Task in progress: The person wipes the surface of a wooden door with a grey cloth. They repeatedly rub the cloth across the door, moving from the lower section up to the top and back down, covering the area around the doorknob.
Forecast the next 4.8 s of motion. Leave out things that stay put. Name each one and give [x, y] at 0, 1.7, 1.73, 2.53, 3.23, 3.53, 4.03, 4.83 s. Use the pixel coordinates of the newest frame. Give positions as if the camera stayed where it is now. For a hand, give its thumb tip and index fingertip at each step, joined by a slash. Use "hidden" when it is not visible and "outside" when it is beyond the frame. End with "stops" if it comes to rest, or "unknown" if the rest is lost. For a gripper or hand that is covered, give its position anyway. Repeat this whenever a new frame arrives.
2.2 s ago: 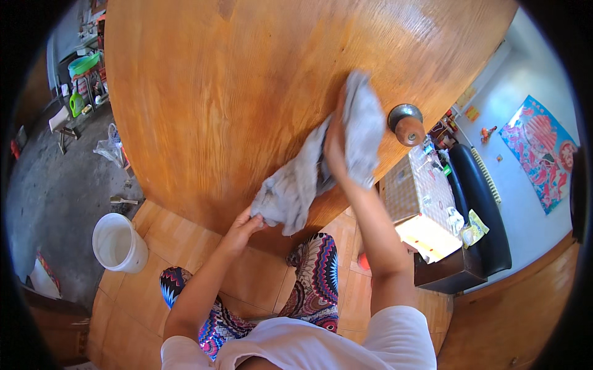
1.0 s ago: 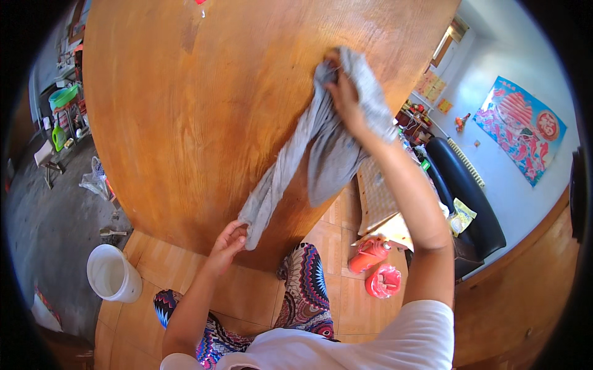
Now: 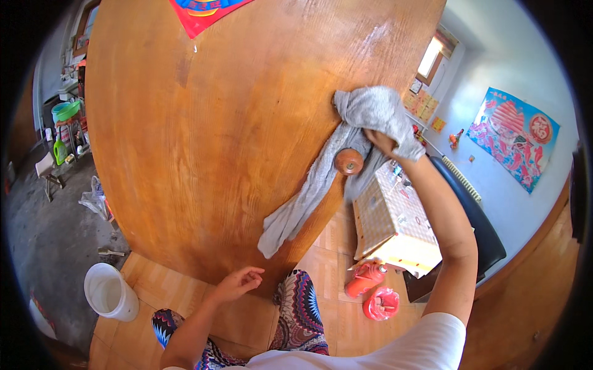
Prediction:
grey cloth: [352, 129] [361, 132] [363, 135] [376, 104] [372, 95] [356, 124] [374, 92] [388, 117]
wooden door with round knob: [246, 125] [248, 131] [251, 131] [250, 129] [248, 130] [252, 130] [261, 131] [248, 133]
left hand: [259, 283]/[262, 273] [255, 288]/[257, 282] [256, 288]/[258, 282] [258, 292]/[260, 287] [256, 292]/[257, 285] [267, 264]/[269, 246] [321, 173]/[320, 135] [350, 172]/[354, 157]
right hand: [368, 109]/[352, 103] [402, 92]/[397, 76] [398, 101]/[393, 85] [417, 57]/[423, 50] [424, 38]/[425, 28] [410, 68]/[411, 56] [424, 40]/[422, 30] [388, 80]/[387, 65]

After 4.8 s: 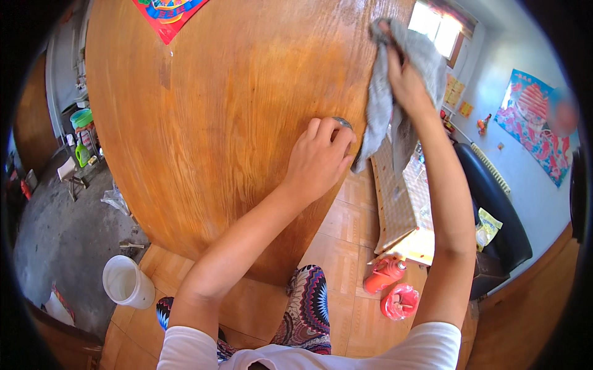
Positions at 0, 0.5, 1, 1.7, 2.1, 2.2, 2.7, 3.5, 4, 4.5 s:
grey cloth: [387, 92] [393, 90] [390, 73] [356, 96] [350, 92] [382, 76] [386, 75] [411, 53] [390, 85] [371, 105]
wooden door with round knob: [236, 125] [230, 128] [228, 128] [228, 134] [226, 132] [230, 134] [230, 122] [239, 113] [239, 112] [233, 115]
right hand: [381, 49]/[378, 33] outside [385, 14]/outside [331, 90]/[310, 87] [322, 82]/[306, 77] [353, 34]/[332, 21] [387, 16]/[366, 5] outside [404, 23]/[405, 12] [395, 41]/[402, 23]

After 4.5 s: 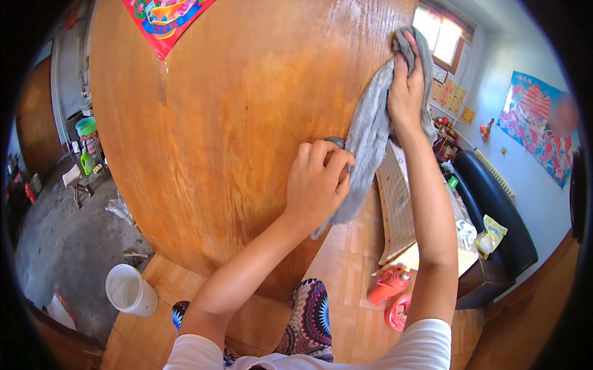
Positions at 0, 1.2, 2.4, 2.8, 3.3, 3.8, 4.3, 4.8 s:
grey cloth: [375, 120] [377, 118] [332, 237] [253, 186] [273, 83] [290, 76] [291, 103] [246, 185]
wooden door with round knob: [236, 131] [240, 131] [250, 144] [250, 144] [260, 144] [259, 147] stops
left hand: [341, 176]/[347, 163] [344, 176]/[351, 164] [322, 259]/[301, 226] [251, 150]/[239, 122] [315, 80]/[335, 57] outside [302, 35]/[303, 11] [256, 180]/[253, 164]
right hand: [398, 53]/[405, 34] [412, 35]/[411, 29] [346, 220]/[342, 209] [362, 190]/[350, 186] [337, 193]/[324, 190] [333, 197]/[324, 190] [333, 199]/[329, 187] [336, 215]/[329, 199]

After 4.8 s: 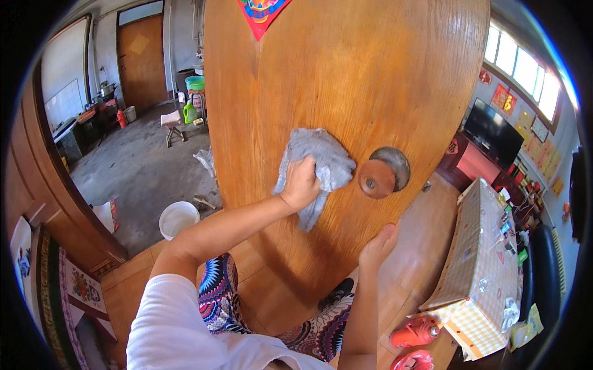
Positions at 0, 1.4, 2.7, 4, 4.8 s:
grey cloth: [317, 165] [302, 111] [303, 136] [309, 96] [327, 156]
wooden door with round knob: [334, 134] [327, 144] [335, 135] [331, 137] [339, 137]
left hand: [327, 163]/[328, 147] [347, 68]/[335, 49] [313, 119]/[310, 95] [361, 88]/[368, 65] [349, 144]/[358, 126]
right hand: [390, 225]/[393, 211] [390, 238]/[386, 219] [388, 232]/[389, 215] [388, 229]/[388, 214] [396, 230]/[388, 228]

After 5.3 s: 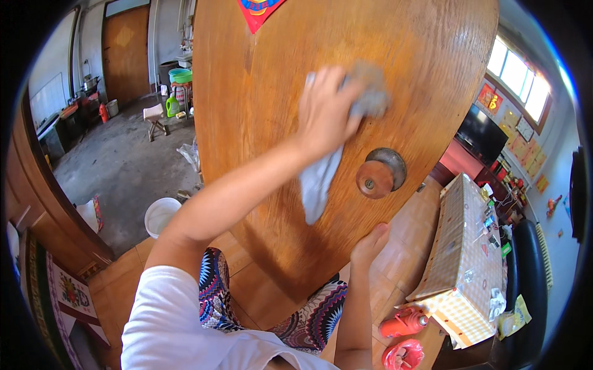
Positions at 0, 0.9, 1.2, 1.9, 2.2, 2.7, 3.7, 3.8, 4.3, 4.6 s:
grey cloth: [334, 134] [328, 112] [334, 122] [345, 128] [359, 89] [332, 84] [331, 132] [329, 149] [328, 115] [326, 120]
wooden door with round knob: [332, 134] [328, 131] [330, 135] [326, 130] [323, 133] [324, 132] [331, 127] [332, 127] [334, 123] [335, 122]
left hand: [354, 106]/[363, 90] [374, 46]/[383, 27] [368, 89]/[385, 73] [379, 98]/[398, 91] [388, 22]/[403, 5] [365, 26]/[380, 8] [370, 93]/[383, 76] [363, 113]/[377, 97] [372, 122]/[390, 81] [345, 97]/[362, 79]

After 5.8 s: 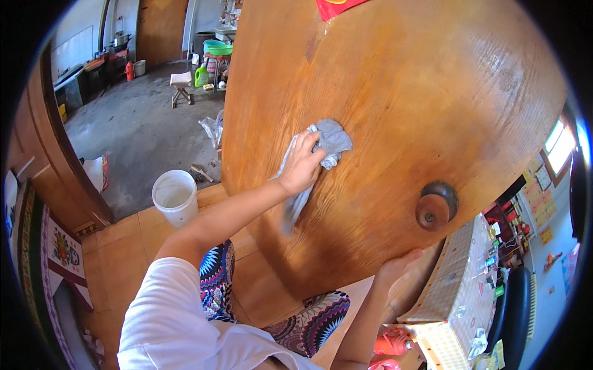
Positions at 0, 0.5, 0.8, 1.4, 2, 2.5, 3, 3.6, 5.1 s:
grey cloth: [317, 157] [305, 122] [328, 123] [326, 148] [327, 153] [328, 113] [335, 122] [331, 143] [333, 152]
left hand: [318, 151]/[334, 140] [329, 120]/[344, 103] [340, 109]/[355, 94] [330, 148]/[347, 133] [330, 154]/[346, 142] [352, 124]/[373, 113] [361, 108]/[380, 94] [359, 153]/[371, 136] [372, 143]/[381, 130]
right hand: [421, 251]/[414, 235] [427, 252]/[422, 238] [428, 256]/[422, 243] [426, 259]/[422, 245] [422, 254]/[415, 239] [422, 252]/[414, 237] stops

